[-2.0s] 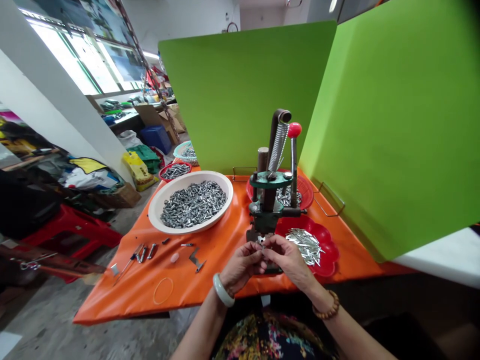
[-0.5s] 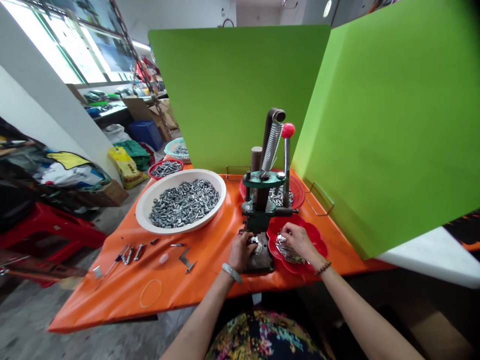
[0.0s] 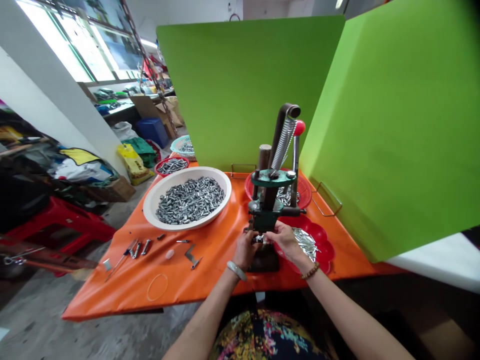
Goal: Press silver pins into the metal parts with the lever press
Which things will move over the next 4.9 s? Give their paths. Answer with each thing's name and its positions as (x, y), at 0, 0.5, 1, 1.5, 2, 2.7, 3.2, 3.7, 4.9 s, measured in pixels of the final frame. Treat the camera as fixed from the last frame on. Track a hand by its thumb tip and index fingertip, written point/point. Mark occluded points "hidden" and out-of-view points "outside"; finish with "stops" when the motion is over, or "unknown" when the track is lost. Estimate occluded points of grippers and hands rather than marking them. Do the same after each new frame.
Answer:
press lever with red ball knob: (296, 159) (296, 159) (296, 159) (301, 158) (301, 238) (297, 257) (293, 252) (306, 166) (296, 162)
small metal part: (258, 238) (256, 238) hidden hidden hidden (251, 235) (249, 244) (248, 244) hidden
left hand: (260, 244)/(260, 236) (259, 244)/(260, 235) (260, 240)/(260, 239) (260, 240)/(259, 240) (260, 242)/(259, 237) (263, 245)/(258, 235) (258, 247)/(258, 236) (200, 209)/(202, 209) (244, 242)/(244, 244)
right hand: (265, 233)/(267, 230) (262, 234)/(260, 229) (267, 227)/(269, 225) (317, 96)/(304, 123) (295, 290)/(306, 298) (268, 301)/(265, 304) (266, 296)/(266, 305) (350, 118)/(322, 110) (286, 211)/(286, 207)

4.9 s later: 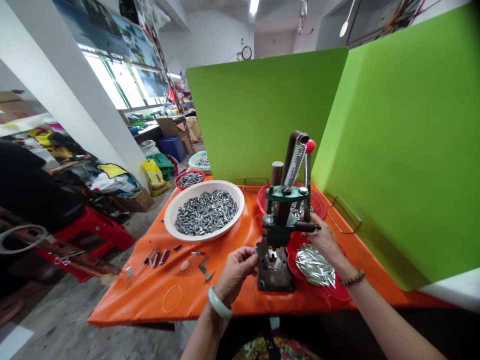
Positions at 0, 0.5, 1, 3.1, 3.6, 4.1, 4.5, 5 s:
press lever with red ball knob: (308, 177) (308, 177) (308, 177) hidden hidden (329, 267) (317, 179) (308, 175)
small metal part: (255, 252) (272, 258) (274, 262) hidden hidden hidden (271, 261) (273, 264)
left hand: (259, 255)/(258, 258) (276, 267)/(271, 266) (279, 268)/(275, 269) (271, 255)/(272, 255) (270, 255)/(272, 256) (272, 255)/(272, 255) (274, 263)/(271, 266) (278, 267)/(273, 268)
right hand: (300, 226)/(300, 222) (278, 265)/(278, 262) (280, 266)/(278, 264) unknown

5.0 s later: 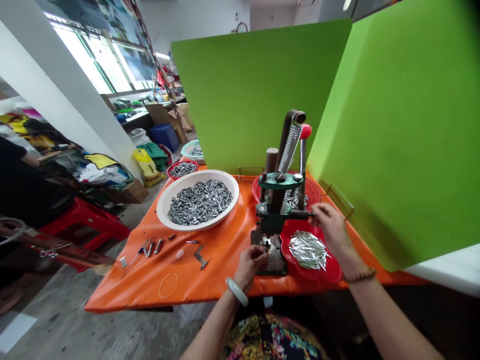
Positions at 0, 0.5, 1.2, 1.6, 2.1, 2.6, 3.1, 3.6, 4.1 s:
small metal part: (266, 250) (267, 251) (265, 240) (266, 240) (266, 240) (265, 240) (265, 239) (265, 240) hidden
left hand: (271, 253)/(266, 254) (275, 255)/(271, 256) (264, 245)/(266, 238) (267, 246)/(265, 238) (267, 246)/(265, 237) (266, 246)/(266, 238) (266, 247)/(266, 238) (267, 244)/(267, 237) (267, 242)/(267, 242)
right hand: (312, 207)/(310, 209) (273, 251)/(271, 251) (273, 242)/(271, 242) (295, 246)/(293, 248) (301, 250)/(294, 250) (280, 237)/(282, 238) (271, 236)/(271, 235) (270, 237)/(267, 239) (296, 197)/(294, 198)

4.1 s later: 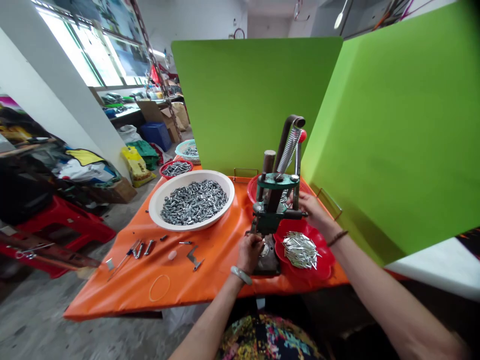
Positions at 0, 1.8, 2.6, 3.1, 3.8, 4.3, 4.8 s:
press lever with red ball knob: (299, 164) (306, 261) (295, 254) (321, 193) (298, 165) stops
small metal part: hidden (260, 240) (261, 244) (258, 243) (260, 241) (264, 252) hidden
small metal part: hidden hidden hidden hidden hidden (242, 244) (251, 252)
left hand: (262, 242)/(262, 243) (264, 246)/(259, 239) (264, 250)/(260, 241) (211, 215)/(213, 215) (206, 211)/(204, 213) (243, 247)/(242, 246) (253, 255)/(249, 255)
right hand: (291, 199)/(288, 200) (280, 322)/(287, 331) (268, 297)/(268, 299) (375, 167)/(341, 149) (262, 243)/(264, 241) (265, 256)/(262, 252) (278, 232)/(276, 230)

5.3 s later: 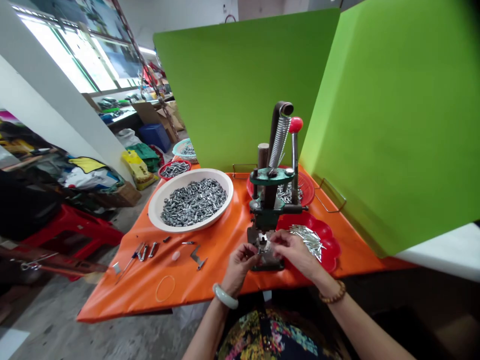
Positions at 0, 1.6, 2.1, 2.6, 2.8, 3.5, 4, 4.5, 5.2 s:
press lever with red ball knob: (295, 156) (295, 156) (306, 172) (310, 256) (309, 258) (307, 166) (295, 156) stops
small metal part: (259, 251) hidden hidden hidden hidden (258, 242) (262, 248) (261, 241) (262, 237)
left hand: (260, 256)/(256, 253) (265, 237)/(263, 235) (264, 237)/(263, 236) (265, 238)/(263, 237) (265, 238)/(263, 237) (259, 245)/(256, 247) (266, 251)/(261, 250) (268, 253)/(262, 252) (263, 242)/(262, 234)
right hand: (272, 244)/(272, 242) (308, 149)/(297, 156) (326, 114)/(308, 119) (328, 349)/(314, 340) (324, 343)/(314, 339) (326, 112)/(308, 124) (305, 200)/(303, 203) (268, 248)/(266, 248) (283, 232)/(281, 234)

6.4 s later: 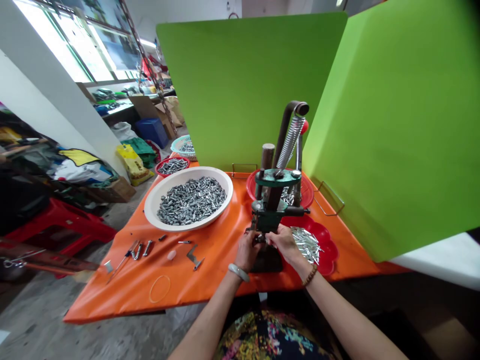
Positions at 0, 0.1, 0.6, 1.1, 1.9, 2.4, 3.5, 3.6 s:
press lever with red ball knob: (299, 158) (299, 158) (299, 158) (299, 158) (311, 233) (312, 262) hidden hidden
left hand: (261, 246)/(261, 236) (261, 246)/(261, 236) (262, 241)/(261, 235) (264, 240)/(263, 239) (263, 242)/(262, 237) (265, 244)/(261, 235) (204, 214)/(206, 213) (195, 211)/(198, 209)
right hand: (267, 234)/(267, 234) (266, 234)/(266, 234) (265, 235)/(263, 236) (294, 181)/(289, 182) (321, 289)/(345, 336) (291, 347)/outside unknown

